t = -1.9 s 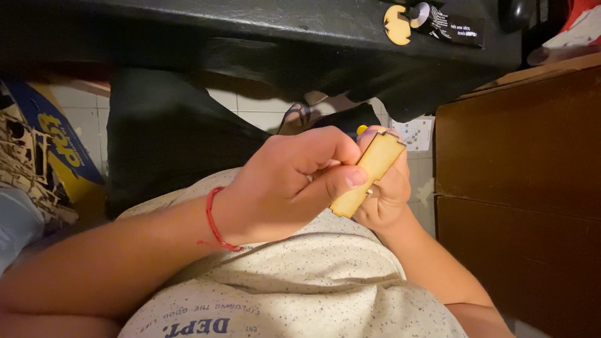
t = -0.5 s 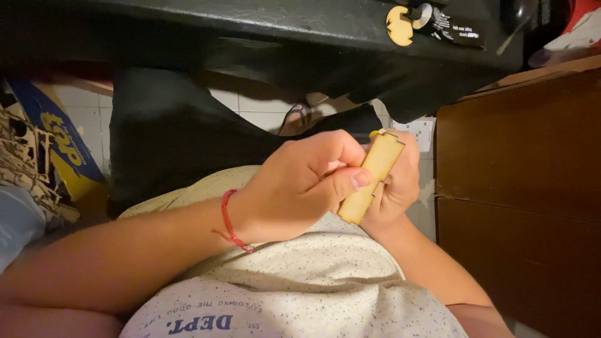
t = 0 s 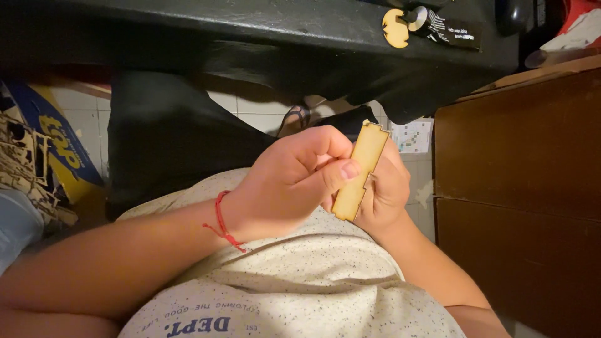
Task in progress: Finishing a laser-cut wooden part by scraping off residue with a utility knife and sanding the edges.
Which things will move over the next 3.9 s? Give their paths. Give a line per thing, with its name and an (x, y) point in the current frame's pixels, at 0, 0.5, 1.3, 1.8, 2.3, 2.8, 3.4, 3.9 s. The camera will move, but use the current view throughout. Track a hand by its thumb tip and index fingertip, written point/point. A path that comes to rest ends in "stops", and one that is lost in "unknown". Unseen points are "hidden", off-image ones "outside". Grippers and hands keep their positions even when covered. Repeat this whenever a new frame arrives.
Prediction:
notched laser-cut wooden strip: (361, 172) (357, 179) (359, 188) (353, 177) (356, 195) (356, 204) (355, 201) (353, 198)
yellow utility knife: hidden hidden hidden (382, 179) (387, 163) (383, 174) (378, 188) (377, 186)
left hand: (353, 166)/(350, 177) (352, 171)/(351, 182) (355, 178)/(350, 189) (349, 171)/(342, 185) (356, 187)/(343, 199) (355, 194)/(341, 205) (351, 192)/(339, 202) (349, 189)/(339, 200)
right hand: (354, 166)/(353, 175) (355, 176)/(348, 188) (360, 181)/(353, 198) (390, 184)/(365, 175) (399, 197)/(377, 156) (373, 216)/(367, 163) (370, 207)/(360, 184) (368, 205)/(359, 184)

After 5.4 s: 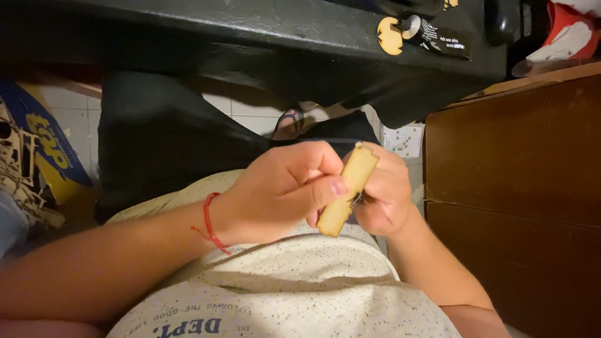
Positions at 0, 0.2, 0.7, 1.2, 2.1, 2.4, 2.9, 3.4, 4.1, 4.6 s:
notched laser-cut wooden strip: (348, 191) (345, 189) (345, 189) (351, 187) (351, 187) (350, 186) (351, 192) (349, 191) (332, 174) (336, 204)
yellow utility knife: (360, 197) (366, 177) (378, 139) (378, 177) (376, 175) (376, 173) (378, 185) (375, 180) (382, 178) (352, 185)
left hand: (342, 184)/(333, 195) (341, 181)/(332, 193) (337, 183)/(331, 191) (335, 186)/(330, 194) (333, 187)/(334, 190) (332, 188)/(328, 191) (332, 192)/(330, 193) (330, 190)/(329, 192) (328, 185)/(333, 184) (327, 207)/(319, 226)
right hand: (371, 198)/(356, 196) (390, 181)/(349, 169) (396, 129)/(361, 119) (372, 209)/(353, 163) (374, 205)/(350, 163) (370, 200)/(344, 155) (368, 208)/(345, 178) (382, 218)/(355, 177) (352, 181)/(349, 172) (337, 235)/(339, 191)

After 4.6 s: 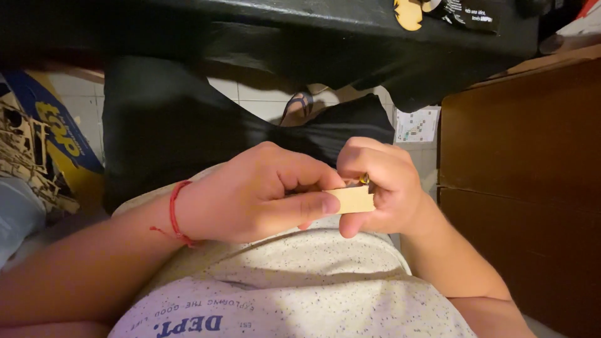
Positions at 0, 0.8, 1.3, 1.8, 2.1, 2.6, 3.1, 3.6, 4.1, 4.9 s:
notched laser-cut wooden strip: (347, 200) (346, 200) (347, 201) (347, 201) (346, 202) (346, 204) (347, 207) (343, 196) (345, 191) (330, 169)
yellow utility knife: (364, 179) (365, 182) (367, 183) (368, 181) (368, 188) (371, 186) (370, 197) (410, 199) (401, 196) (363, 170)
left hand: (337, 204)/(328, 223) (332, 204)/(327, 220) (332, 206)/(327, 219) (332, 208)/(325, 220) (330, 207)/(325, 221) (331, 210)/(329, 223) (332, 213)/(330, 220) (333, 205)/(332, 207) (338, 200)/(323, 200) (335, 142)/(320, 165)
right hand: (348, 235)/(350, 185) (350, 232)/(354, 190) (348, 231)/(353, 190) (348, 236)/(347, 181) (350, 235)/(345, 182) (349, 239)/(345, 180) (345, 236)/(358, 184) (360, 200)/(369, 181) (369, 186)/(362, 179) (348, 244)/(336, 156)

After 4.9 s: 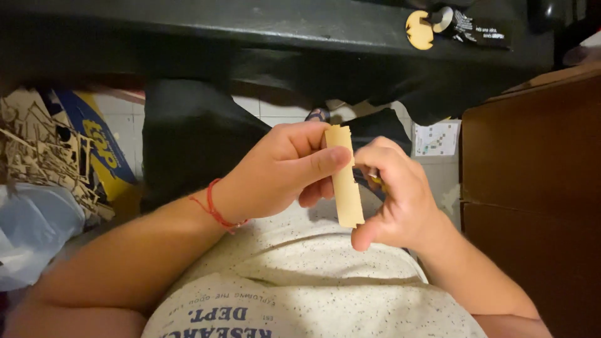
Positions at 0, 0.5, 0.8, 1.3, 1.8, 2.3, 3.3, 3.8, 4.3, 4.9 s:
notched laser-cut wooden strip: (345, 177) (344, 178) (344, 178) (345, 174) (341, 169) (336, 161) (363, 209) (359, 188) (366, 195) (367, 200)
yellow utility knife: (376, 178) (360, 182) (360, 183) (362, 185) (363, 197) (369, 221) (419, 191) (422, 198) (395, 182) (392, 174)
left hand: (349, 152)/(335, 174) (348, 156)/(333, 176) (350, 155)/(334, 178) (349, 152)/(338, 175) (344, 146)/(331, 167) (339, 139)/(331, 162) (347, 224)/(352, 216) (353, 197)/(364, 170) (354, 200)/(338, 220) (355, 204)/(345, 214)
right hand: (361, 248)/(351, 166) (353, 250)/(337, 179) (351, 241)/(344, 185) (351, 236)/(361, 193) (348, 229)/(371, 205) (350, 231)/(369, 218) (398, 205)/(390, 191) (381, 184)/(392, 192) (397, 208)/(367, 171) (395, 209)/(377, 190)

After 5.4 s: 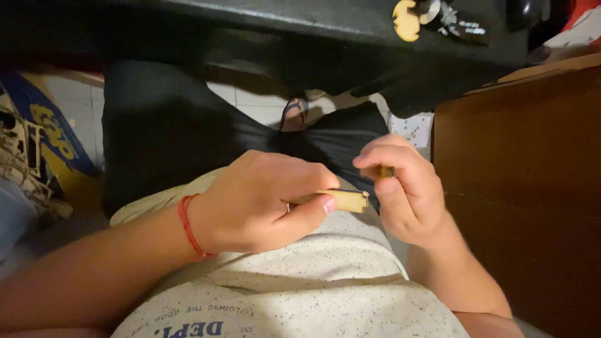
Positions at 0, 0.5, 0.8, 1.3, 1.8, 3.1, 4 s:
notched laser-cut wooden strip: (342, 200) (342, 218) (342, 217) (343, 214) (344, 215) (342, 213) (345, 209)
yellow utility knife: (385, 172) (367, 204) (366, 207) (367, 201) (368, 202) hidden (374, 198)
left hand: (327, 201)/(328, 201) (322, 214)/(325, 213) (325, 216)/(325, 214) (328, 216)/(326, 212) (328, 216)/(322, 214) (330, 213)/(322, 213) (331, 209)/(319, 214)
right hand: (386, 185)/(360, 163) (363, 259)/(344, 196) (362, 249)/(342, 201) (363, 247)/(343, 189) (365, 242)/(343, 191) (359, 227)/(365, 218) (375, 253)/(345, 185)

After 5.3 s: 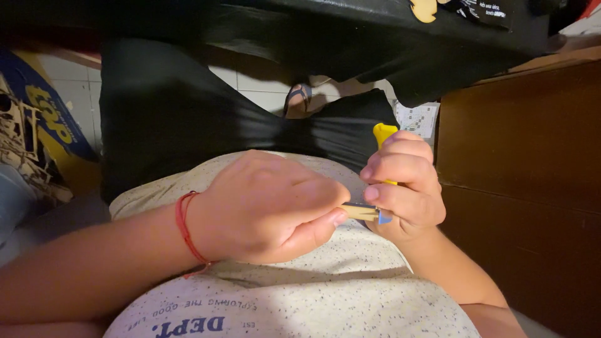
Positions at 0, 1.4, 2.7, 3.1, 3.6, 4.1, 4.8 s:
notched laser-cut wooden strip: (356, 212) (357, 214) (359, 216) (370, 226) (349, 197) (348, 175) (383, 164)
yellow utility knife: (387, 169) (392, 167) (381, 167) (384, 132) (403, 166) (421, 199) (438, 164)
left hand: (339, 211)/(328, 206) (341, 212)/(325, 207) (341, 213)/(333, 210) (349, 227)/(348, 220) (342, 206)/(340, 198) (356, 186)/(356, 178) (375, 171)/(329, 185)
right hand: (377, 201)/(368, 192) (385, 198)/(372, 196) (372, 199)/(365, 196) (419, 144)/(406, 153) (382, 207)/(389, 204) (378, 190)/(388, 183) (411, 165)/(397, 141)

